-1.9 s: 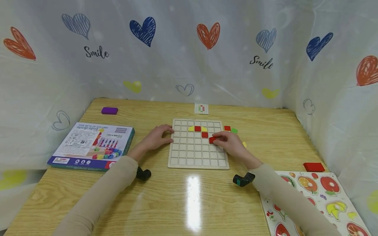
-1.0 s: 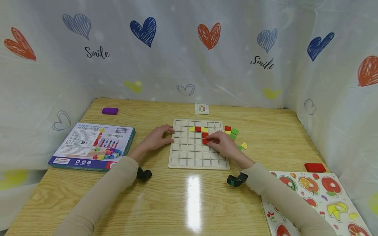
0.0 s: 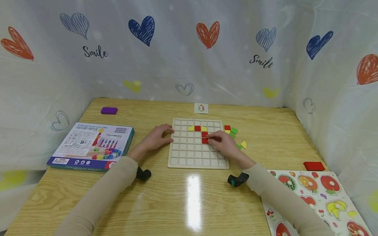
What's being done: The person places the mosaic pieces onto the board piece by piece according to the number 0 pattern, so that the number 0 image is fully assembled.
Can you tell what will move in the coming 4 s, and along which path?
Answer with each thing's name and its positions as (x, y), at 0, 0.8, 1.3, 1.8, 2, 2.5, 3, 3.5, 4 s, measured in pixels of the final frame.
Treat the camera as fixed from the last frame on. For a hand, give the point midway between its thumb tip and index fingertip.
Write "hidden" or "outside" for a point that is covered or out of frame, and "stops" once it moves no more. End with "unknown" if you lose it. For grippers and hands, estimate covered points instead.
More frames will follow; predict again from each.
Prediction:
red square mosaic tile: (227, 128) (227, 128) (229, 126) (233, 125) (233, 125) (231, 124) (229, 124) (241, 124) (254, 138)
right hand: (206, 139) (228, 125) (229, 124) (235, 122) (232, 123) (231, 123) (228, 122) (241, 123) (253, 138)

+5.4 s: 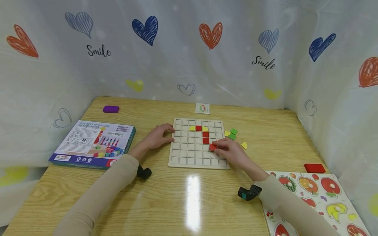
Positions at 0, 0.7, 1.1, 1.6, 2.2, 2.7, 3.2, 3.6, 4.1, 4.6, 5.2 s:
right hand: (212, 147) (206, 147) (205, 147) (205, 147) (211, 144) (245, 139) (245, 143) (242, 144) (240, 144) (243, 146) (242, 148)

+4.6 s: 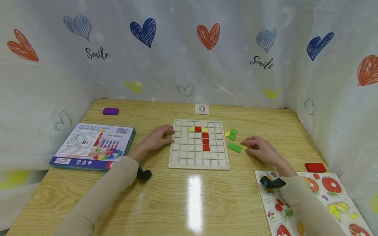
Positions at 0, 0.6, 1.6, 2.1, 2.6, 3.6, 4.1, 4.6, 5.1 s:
yellow quarter-circle mosaic tile: (244, 147) (246, 147) (209, 155) (203, 155) stops
right hand: (243, 146) (242, 148) (204, 157) stops

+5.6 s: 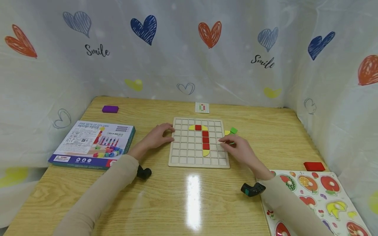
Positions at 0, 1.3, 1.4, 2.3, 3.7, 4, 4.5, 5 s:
green square mosaic tile: (238, 148) (238, 148) (238, 148) (240, 144) (200, 154) stops
right hand: (219, 143) (237, 147) (236, 147) (238, 143) (200, 154) stops

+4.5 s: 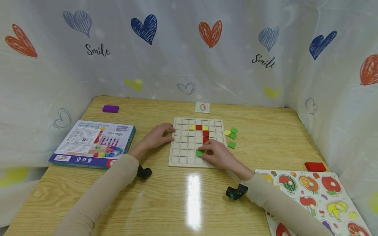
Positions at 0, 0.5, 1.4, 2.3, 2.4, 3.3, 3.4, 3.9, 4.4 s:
right hand: (198, 153) (198, 154) (204, 145) (229, 131) (230, 130) (229, 133) (231, 133) stops

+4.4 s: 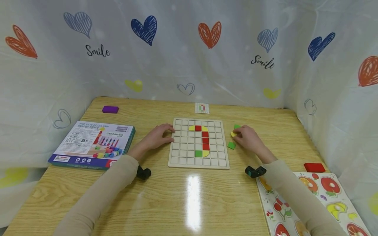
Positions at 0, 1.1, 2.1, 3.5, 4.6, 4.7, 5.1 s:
yellow quarter-circle mosaic tile: (233, 134) (193, 153) stops
green square mosaic tile: (235, 136) (235, 136) (235, 136) (235, 136) (244, 135) stops
right hand: (232, 136) (191, 155) (188, 153) (226, 135) (242, 134) stops

